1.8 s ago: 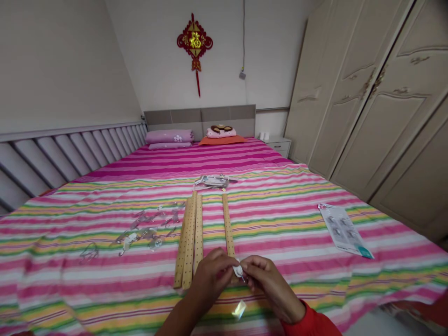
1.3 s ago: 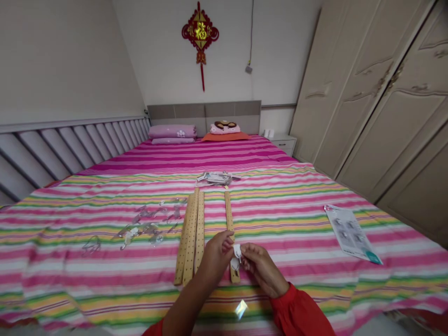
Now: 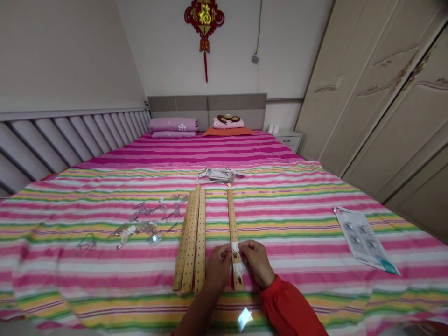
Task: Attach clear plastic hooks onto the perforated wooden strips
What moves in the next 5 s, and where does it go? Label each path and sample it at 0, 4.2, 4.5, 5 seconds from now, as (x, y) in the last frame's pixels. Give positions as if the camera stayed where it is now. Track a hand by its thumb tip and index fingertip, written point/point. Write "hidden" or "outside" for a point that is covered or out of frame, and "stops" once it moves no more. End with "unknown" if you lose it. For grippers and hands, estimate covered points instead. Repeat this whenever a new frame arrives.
clear plastic hook with white adhesive pad: hidden (168, 226) (174, 222) (192, 232)
left hand: (231, 253)/(237, 245) (168, 230)/(165, 229) (174, 229)/(171, 227) (190, 236)/(190, 234)
right hand: (238, 244)/(241, 251) (229, 227)/(221, 226) (198, 243)/(200, 233) (193, 239)/(189, 231)

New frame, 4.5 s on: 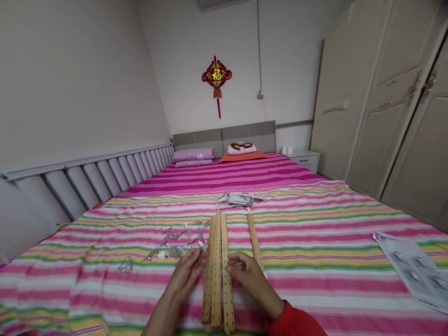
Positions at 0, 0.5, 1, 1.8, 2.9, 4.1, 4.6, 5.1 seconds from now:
clear plastic hook with white adhesive pad: (202, 245) (219, 255) (226, 265) (237, 265) (253, 263) (255, 259) (261, 246) (263, 247)
clear plastic hook with white adhesive pad: hidden hidden (222, 273) (223, 284) (191, 270) stops
left hand: (202, 252)/(199, 250) (217, 260)/(217, 257) (220, 271)/(218, 270) (221, 290)/(224, 285) (191, 278)/(194, 270) (258, 265)/(259, 255) (263, 246)/(264, 247) (264, 243)/(265, 245)
right hand: (226, 266)/(226, 256) (221, 261)/(216, 254) (226, 265)/(226, 262) (241, 267)/(237, 261) (255, 267)/(253, 257) (262, 257)/(259, 258) (264, 249)/(263, 247) (263, 249)/(264, 247)

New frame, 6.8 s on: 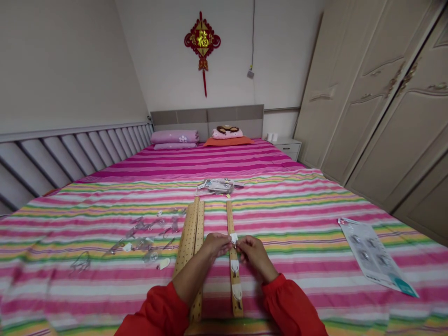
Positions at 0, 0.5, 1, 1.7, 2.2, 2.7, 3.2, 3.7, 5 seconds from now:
clear plastic hook with white adhesive pad: (164, 263) (164, 263) (164, 263) (164, 263) (164, 263) (162, 265) (180, 262) (218, 276) (232, 279)
right hand: (235, 240)/(239, 247) (236, 241)/(239, 250) (235, 242)/(239, 250) (236, 243)/(240, 250) (239, 241)/(243, 253) (242, 241)/(245, 252) (225, 261)/(226, 257) (230, 281)/(225, 285) (230, 281)/(234, 281)

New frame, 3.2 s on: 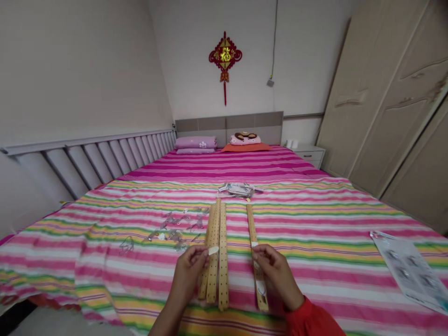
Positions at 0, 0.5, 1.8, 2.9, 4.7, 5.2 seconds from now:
clear plastic hook with white adhesive pad: (213, 250) (249, 263) (260, 269) (264, 250) (254, 231) (253, 232)
left hand: (209, 251)/(208, 251) (245, 257)/(242, 256) (266, 272)/(267, 268) (267, 257)/(264, 259) unknown
right hand: (253, 254)/(253, 252) (260, 269)/(255, 272) (259, 270)/(262, 272) (270, 252)/(272, 255) (255, 227)/(258, 234) (255, 228)/(259, 235)

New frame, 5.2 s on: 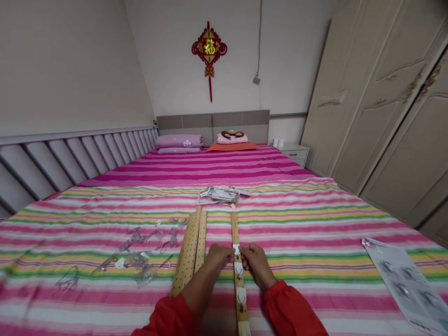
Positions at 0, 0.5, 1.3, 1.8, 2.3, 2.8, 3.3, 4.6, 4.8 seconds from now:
clear plastic hook with white adhesive pad: (120, 263) (120, 263) (120, 263) (119, 265) (115, 269) (185, 281) (225, 289) (238, 301) (241, 298)
right hand: (238, 245)/(243, 253) (238, 245)/(244, 253) (253, 264)/(254, 273) (254, 273)/(254, 281) (254, 273)/(254, 280) (241, 284)/(243, 293) (239, 306)/(229, 294) (245, 308)/(236, 290) (246, 303)/(240, 283)

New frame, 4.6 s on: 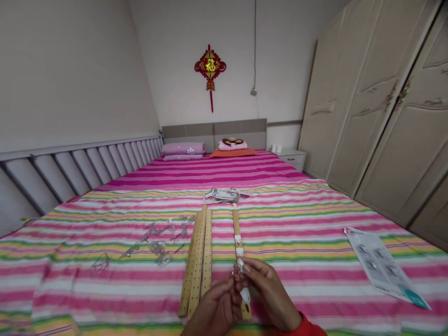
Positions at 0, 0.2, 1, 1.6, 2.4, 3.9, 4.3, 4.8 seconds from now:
clear plastic hook with white adhesive pad: (239, 266) (241, 263) (232, 271) (234, 269) (232, 264) (237, 224) stops
left hand: (235, 279)/(237, 280) (235, 275)/(234, 279) (230, 269)/(232, 272) (231, 269)/(232, 273) (235, 270)/(234, 274) (238, 225)/(235, 227) stops
right hand: (244, 266)/(238, 259) (244, 263)/(240, 254) (235, 280)/(233, 258) (240, 274)/(240, 270) (236, 275)/(235, 277) (237, 223)/(241, 226) stops

